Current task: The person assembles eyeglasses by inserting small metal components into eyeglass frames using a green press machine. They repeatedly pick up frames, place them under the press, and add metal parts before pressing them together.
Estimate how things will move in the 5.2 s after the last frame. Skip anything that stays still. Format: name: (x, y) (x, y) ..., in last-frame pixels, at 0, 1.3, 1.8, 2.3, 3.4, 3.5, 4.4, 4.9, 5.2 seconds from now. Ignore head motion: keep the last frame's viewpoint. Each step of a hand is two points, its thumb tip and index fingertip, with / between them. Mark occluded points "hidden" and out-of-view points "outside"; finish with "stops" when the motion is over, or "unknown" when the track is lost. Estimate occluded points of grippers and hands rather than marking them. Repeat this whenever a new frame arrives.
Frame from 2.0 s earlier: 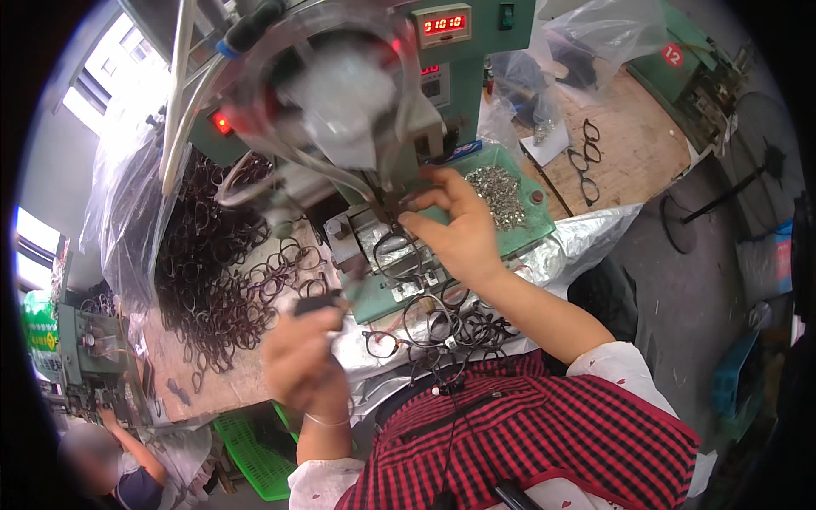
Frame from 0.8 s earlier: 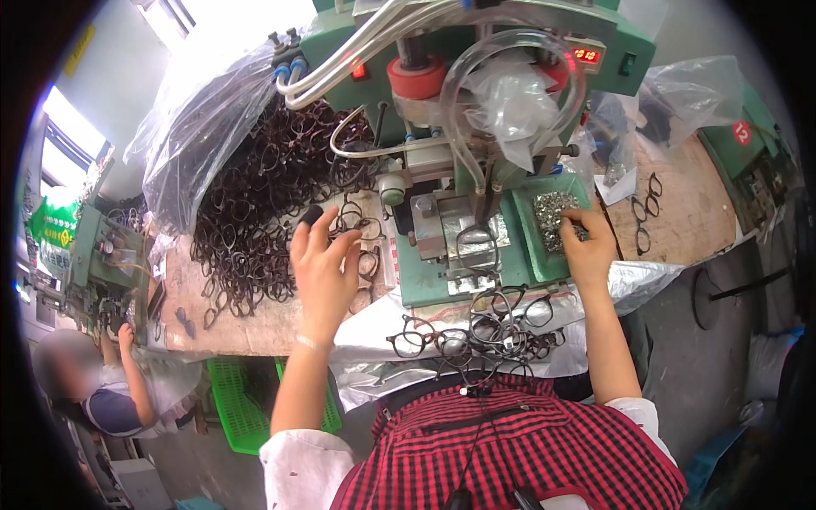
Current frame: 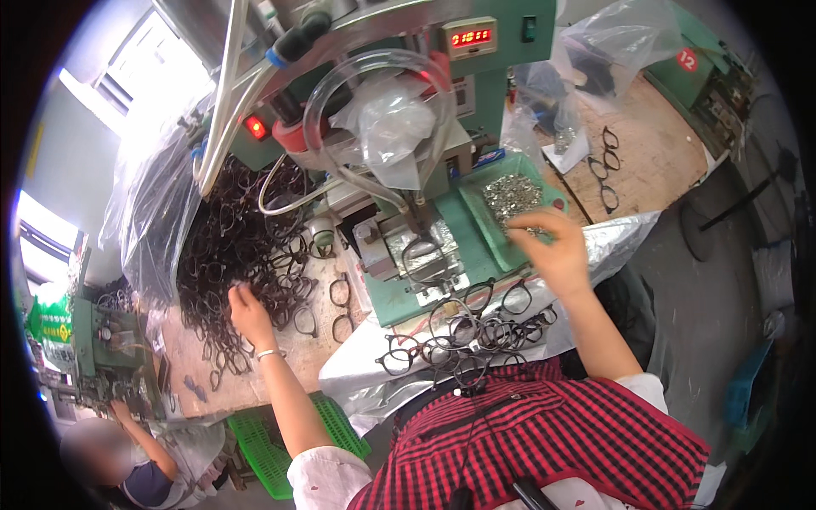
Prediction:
dark eyeglass frame: (249, 283) (431, 269) (433, 272) (433, 272) hidden hidden hidden hidden hidden
dark eyeglass frame: hidden hidden hidden hidden (280, 259) (390, 300) (433, 274) stops
left hand: (242, 287)/(243, 290) (493, 330)/(455, 323) (222, 333)/(211, 325) (261, 283)/(261, 278) (288, 263)/(294, 245) (395, 303)/(398, 287) (239, 317)/(231, 306) (252, 284)/(264, 284) (256, 291)/(264, 299)
right hand: (517, 233)/(515, 224) (520, 214)/(523, 206) (527, 201)/(530, 196) (538, 216)/(539, 207) (429, 239)/(432, 179) (469, 220)/(463, 187) (514, 183)/(512, 176) (557, 230)/(559, 222) (478, 234)/(475, 223)

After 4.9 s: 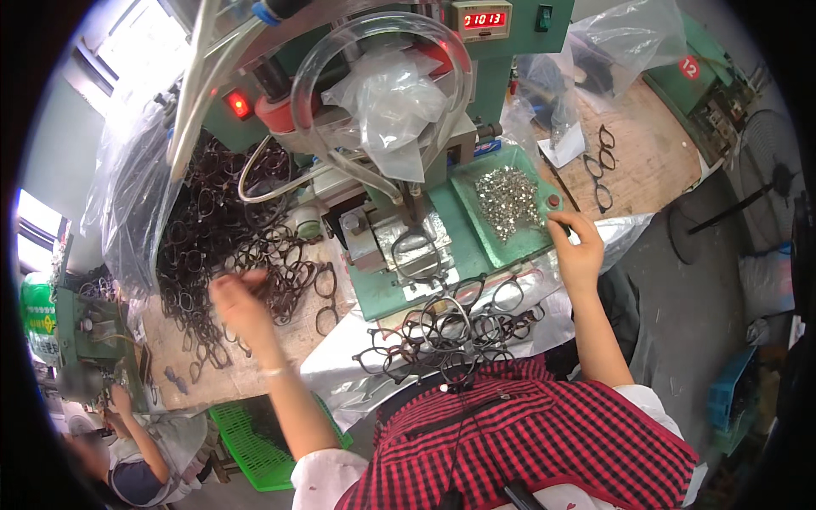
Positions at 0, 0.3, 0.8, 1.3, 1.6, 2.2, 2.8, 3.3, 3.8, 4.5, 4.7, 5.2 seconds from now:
dark eyeglass frame: hidden (237, 290) (255, 287) (297, 255) (414, 259) (414, 256) (417, 264) (419, 266) (419, 266) (419, 266) hidden hidden
dark eyeglass frame: hidden hidden hidden hidden hidden hidden hidden hidden hidden (234, 275) (267, 230) (416, 262)
left hand: (230, 276)/(242, 275) (235, 282)/(242, 290) (249, 286)/(253, 263) (315, 257)/(314, 232) (431, 305)/(443, 289) (426, 311)/(444, 292) (407, 318)/(414, 300) (206, 328)/(205, 334) (251, 249)/(236, 244) (262, 288)/(254, 278) (265, 253)/(256, 226) (420, 306)/(438, 293)
right hand: (548, 225)/(550, 218) (468, 228)/(466, 217) (416, 220)/(425, 177) (417, 248)/(428, 192) (512, 178)/(513, 160) (485, 201)/(487, 191) (503, 184)/(498, 177) (498, 181)/(494, 175) (527, 218)/(526, 209) (411, 218)/(421, 173) (410, 232)/(419, 178) (497, 200)/(502, 191)

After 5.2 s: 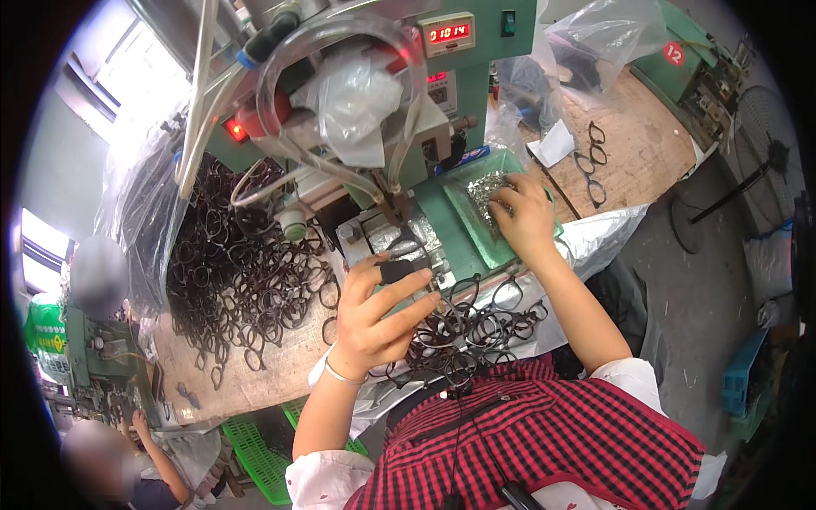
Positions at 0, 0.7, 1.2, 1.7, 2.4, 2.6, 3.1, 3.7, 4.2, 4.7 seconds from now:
dark eyeglass frame: hidden (212, 355) (252, 372) (303, 283) (280, 240) (281, 233) (413, 266) stops
dark eyeglass frame: hidden hidden hidden hidden hidden hidden hidden hidden (286, 291) (286, 262)
left hand: (418, 310)/(433, 297) (217, 353)/(212, 340) (258, 370)/(248, 357) (293, 282)/(291, 273) (293, 250)/(272, 234) (294, 250)/(276, 233) (423, 311)/(440, 290) (232, 363)/(221, 346) (286, 300)/(287, 292) (282, 265)/(284, 258)
right hand: (491, 205)/(494, 196) (485, 185)/(484, 179) (520, 208)/(518, 198) (414, 223)/(422, 185) (406, 230)/(417, 195) (409, 227)/(416, 189) (528, 207)/(530, 179) (499, 205)/(497, 197) (490, 200)/(487, 192) (432, 221)/(431, 193)

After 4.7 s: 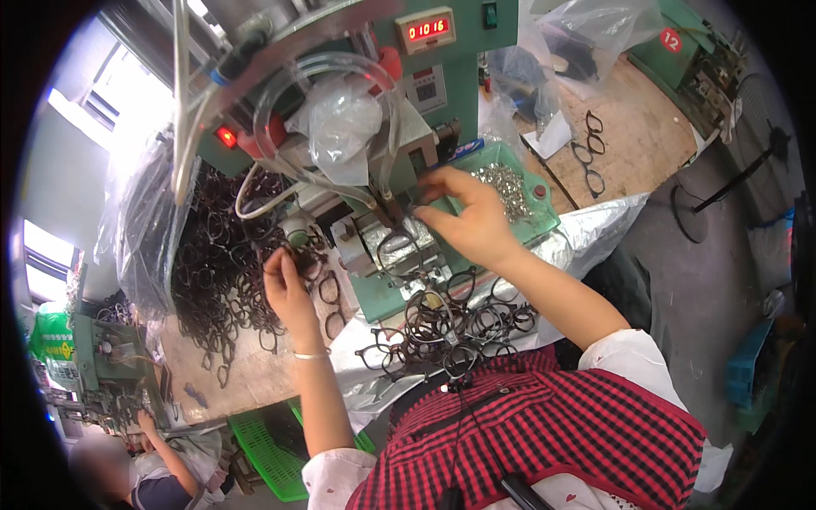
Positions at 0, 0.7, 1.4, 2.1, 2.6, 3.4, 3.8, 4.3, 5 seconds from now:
dark eyeglass frame: (288, 259) (423, 376) (407, 267) (407, 267) (407, 267) hidden hidden hidden hidden
dark eyeglass frame: (331, 307) (331, 307) (331, 307) (333, 299) (323, 268) (397, 275) (416, 263) (407, 268) (407, 268)
left hand: (284, 262)/(286, 254) (427, 377)/(439, 360) (370, 376)/(358, 347) (347, 332)/(357, 311) (314, 279)/(310, 266) (412, 296)/(418, 280) (432, 302)/(441, 281) (263, 304)/(248, 303) (217, 349)/(228, 344)
right hand: (427, 215)/(425, 187) (419, 228)/(411, 185) (499, 203)/(501, 196) (487, 196)/(484, 187) (428, 218)/(424, 196) (469, 194)/(469, 162) (501, 214)/(506, 197) (486, 186)/(485, 181) (521, 228)/(520, 219)

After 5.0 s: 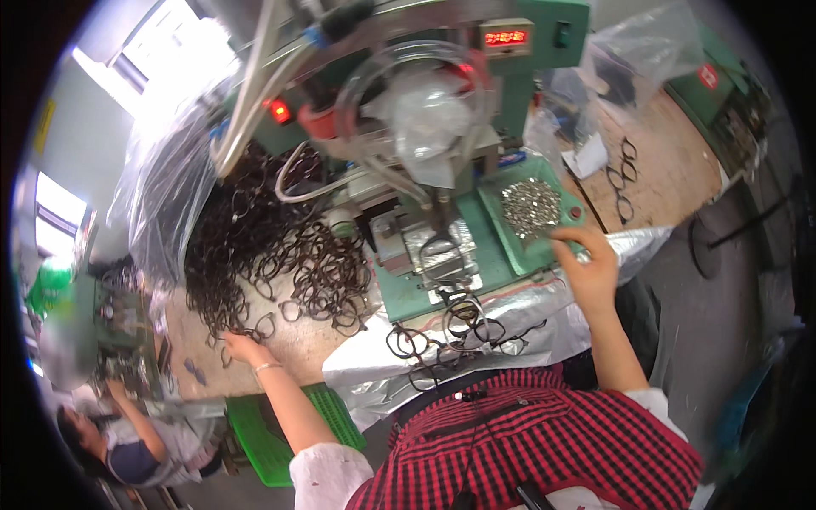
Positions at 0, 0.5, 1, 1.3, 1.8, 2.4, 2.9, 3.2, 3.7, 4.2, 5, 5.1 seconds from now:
dark eyeglass frame: (235, 344) (302, 269) (440, 271) (450, 266) (449, 269) (449, 269) (449, 269) hidden hidden hidden hidden hidden
dark eyeglass frame: hidden hidden hidden hidden hidden (236, 326) (334, 287) (276, 283) (450, 269) stops
left hand: (227, 322)/(238, 319) (290, 276)/(292, 261) (449, 294)/(452, 280) (465, 309)/(474, 290) (260, 316)/(245, 299) (237, 328)/(232, 327) (306, 265)/(324, 267) (276, 254)/(310, 235) (465, 265)/(476, 289) (458, 337)/(464, 326) (276, 298)/(272, 283) (275, 292)/(276, 277)
right hand: (558, 246)/(559, 236) (454, 220)/(464, 186) (512, 229)/(515, 194) (546, 240)/(550, 221) (528, 202)/(528, 195) (561, 226)/(561, 217) (460, 217)/(475, 180) (453, 220)/(470, 174) (536, 214)/(540, 199) (548, 201)/(544, 192) (568, 243)/(566, 232) (557, 243)/(555, 229)

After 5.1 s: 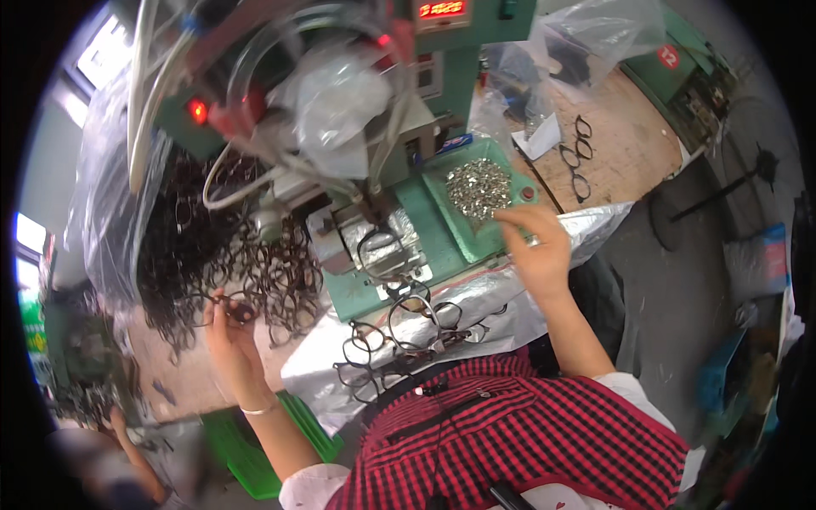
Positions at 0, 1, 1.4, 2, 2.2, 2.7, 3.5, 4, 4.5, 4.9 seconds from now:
dark eyeglass frame: (219, 307) (383, 350) (387, 266) (383, 265) (383, 265) (383, 265) hidden hidden hidden hidden
dark eyeglass frame: hidden hidden hidden hidden (226, 333) (232, 292) (382, 381) (390, 260) stops
left hand: (219, 309)/(218, 293) (396, 360)/(407, 354) (398, 308)/(412, 289) (180, 328)/(178, 336) (219, 326)/(219, 334) (214, 288)/(221, 285) (403, 382)/(396, 383) (415, 303)/(418, 285) (197, 280)/(191, 273) (208, 280)/(211, 272)
right hand: (504, 226)/(500, 212) (428, 210)/(421, 184) (477, 195)/(477, 186) (457, 184)/(458, 177) (491, 203)/(493, 195) (407, 208)/(406, 192) (402, 221)/(401, 184) (475, 191)/(478, 183) (474, 188)/(475, 180) (523, 220)/(523, 212)

